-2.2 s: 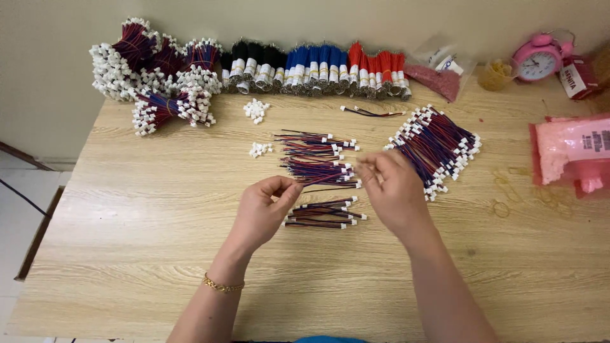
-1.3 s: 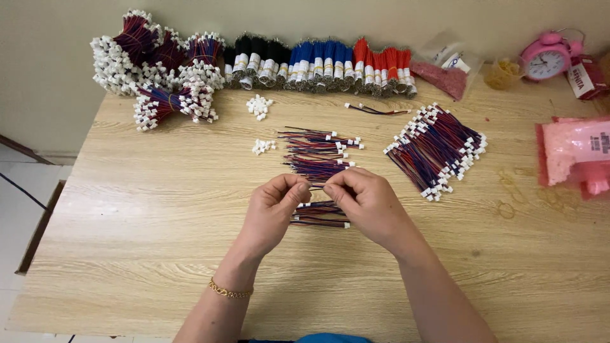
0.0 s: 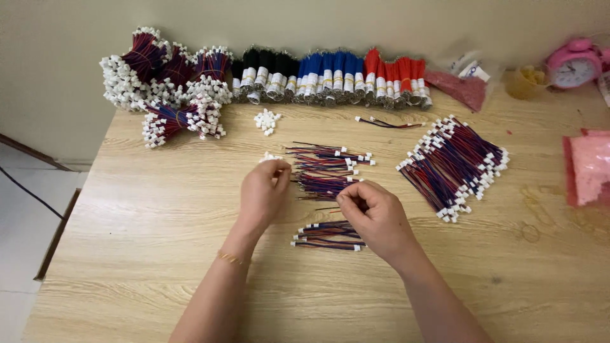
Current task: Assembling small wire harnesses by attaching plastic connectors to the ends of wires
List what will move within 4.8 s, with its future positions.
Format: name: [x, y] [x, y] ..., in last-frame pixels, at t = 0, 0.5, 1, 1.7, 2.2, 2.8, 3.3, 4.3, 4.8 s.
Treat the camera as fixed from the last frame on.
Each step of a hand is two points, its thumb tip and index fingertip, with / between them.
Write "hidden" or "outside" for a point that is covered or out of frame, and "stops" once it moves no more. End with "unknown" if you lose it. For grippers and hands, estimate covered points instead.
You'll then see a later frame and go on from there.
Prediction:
red, blue and black wire harness: [347, 199] [343, 223] [346, 225] [344, 223] [347, 219] [355, 241] [363, 230] [397, 249] [396, 247]
small white plastic connector: [285, 170] [321, 212] [322, 217] [323, 216] [331, 215] [335, 231] [340, 223] [368, 240] [368, 237]
left hand: [290, 173]/[290, 169] [313, 209]/[323, 204] [312, 212]/[322, 207] [316, 211]/[326, 207] [323, 213]/[332, 208] [328, 226]/[337, 221] [332, 219]/[339, 214] [359, 238]/[368, 230] [366, 240]/[368, 231]
right hand: [341, 198]/[340, 203] [335, 221]/[338, 227] [337, 229]/[341, 235] [336, 225]/[342, 230] [344, 223]/[343, 228] [351, 243]/[354, 249] [358, 231]/[364, 239] [395, 258]/[399, 265] [393, 257]/[398, 262]

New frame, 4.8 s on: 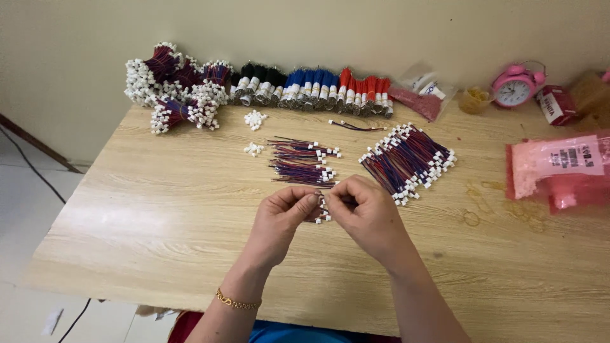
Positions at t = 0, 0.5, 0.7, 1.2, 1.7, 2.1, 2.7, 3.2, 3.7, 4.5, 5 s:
red, blue and black wire harness: [335, 198] [319, 185] [315, 185] [317, 193] [318, 197] [318, 195] [309, 188] [307, 189] [308, 190] [309, 188] [306, 202]
small white plastic connector: [318, 195] [309, 184] [305, 184] [299, 190] [299, 193] [300, 192] [298, 186] [296, 187] [297, 188] [297, 185] [282, 201]
left hand: [316, 197]/[320, 192] [307, 184]/[310, 184] [301, 182]/[305, 182] [294, 188]/[299, 186] [293, 189]/[302, 186] [294, 189]/[301, 186] [292, 182]/[300, 180] [288, 181]/[295, 180] [291, 183]/[298, 182] [291, 184]/[296, 181] [278, 203]/[279, 198]
right hand: [328, 197]/[331, 202] [317, 181]/[316, 187] [311, 182]/[309, 187] [308, 189]/[308, 192] [309, 194]/[311, 197] [309, 192]/[313, 195] [301, 185]/[300, 188] [297, 188]/[299, 190] [304, 185]/[305, 190] [303, 184]/[306, 185] [334, 198]/[337, 187]

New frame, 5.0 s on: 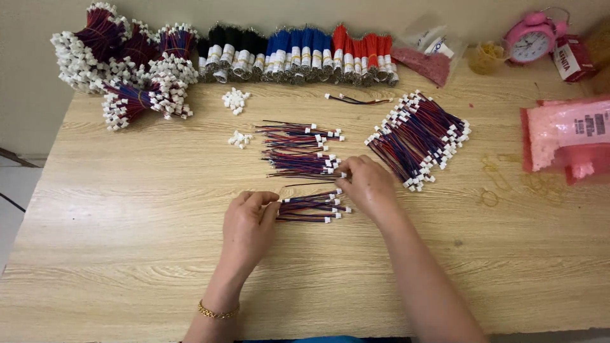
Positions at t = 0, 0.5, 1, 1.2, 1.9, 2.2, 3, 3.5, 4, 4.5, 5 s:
red, blue and black wire harness: [307, 174] [302, 167] [306, 167] [323, 170] [305, 184] [303, 183] [301, 182] [317, 172] [315, 177] [309, 193] [312, 192]
small white plastic connector: hidden hidden hidden hidden hidden hidden hidden [242, 142] [260, 153] [288, 186] [289, 189]
left hand: [277, 204]/[278, 198] [288, 189]/[288, 182] [319, 172]/[324, 171] [287, 183]/[296, 182] [290, 185]/[294, 181] [288, 183]/[292, 180] [287, 180]/[288, 182] [242, 151]/[239, 145] [263, 159]/[259, 155] [279, 186]/[285, 177] [281, 187]/[288, 180]
right hand: [337, 187]/[340, 174] [326, 171]/[328, 163] [336, 172]/[335, 164] [360, 167]/[357, 157] [312, 185]/[309, 188] [312, 186]/[313, 190] [305, 185]/[302, 181] [310, 173]/[310, 176] [303, 175]/[303, 179] [301, 194]/[305, 200] [304, 197]/[308, 201]

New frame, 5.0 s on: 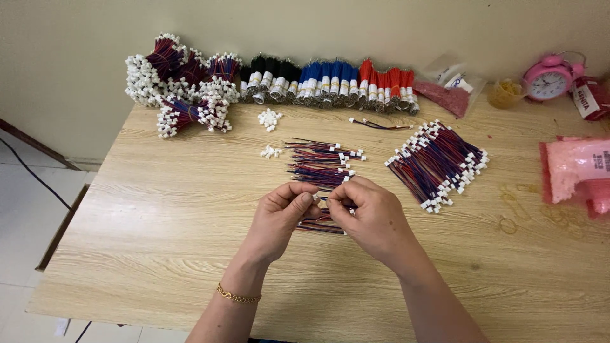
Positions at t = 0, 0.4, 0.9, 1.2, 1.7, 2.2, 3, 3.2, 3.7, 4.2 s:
small white plastic connector: [315, 197] [317, 197] [323, 196] [316, 190] [314, 193] [317, 193] [315, 188] [318, 191] [317, 192] [307, 209]
left hand: [308, 195]/[315, 189] [310, 195]/[316, 190] [319, 196]/[324, 193] [309, 187]/[315, 184] [308, 189]/[314, 186] [311, 192]/[317, 189] [310, 187]/[315, 183] [312, 190]/[316, 186] [314, 190]/[318, 187] [305, 211]/[308, 212]
right hand: [330, 202]/[334, 206] [329, 201]/[334, 207] [330, 196]/[332, 199] [324, 200]/[319, 193] [327, 195]/[328, 198] [329, 194]/[330, 201] [326, 194]/[326, 196] [326, 192]/[327, 195] [322, 190]/[324, 195] [347, 149]/[345, 150]

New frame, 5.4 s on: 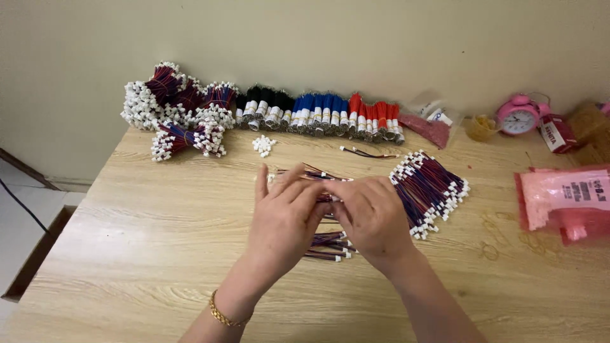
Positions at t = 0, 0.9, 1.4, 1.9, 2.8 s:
red, blue and black wire harness: [326, 196] [313, 224] [311, 223] [326, 216] [338, 212]
left hand: [331, 205]/[327, 187] [311, 228]/[315, 227] [303, 230]/[304, 227] [281, 198]/[280, 188] [278, 179]/[273, 181]
right hand: [327, 199]/[328, 185] [320, 227]/[315, 227] [317, 224]/[313, 224] [322, 217]/[321, 219] [332, 210]/[332, 215]

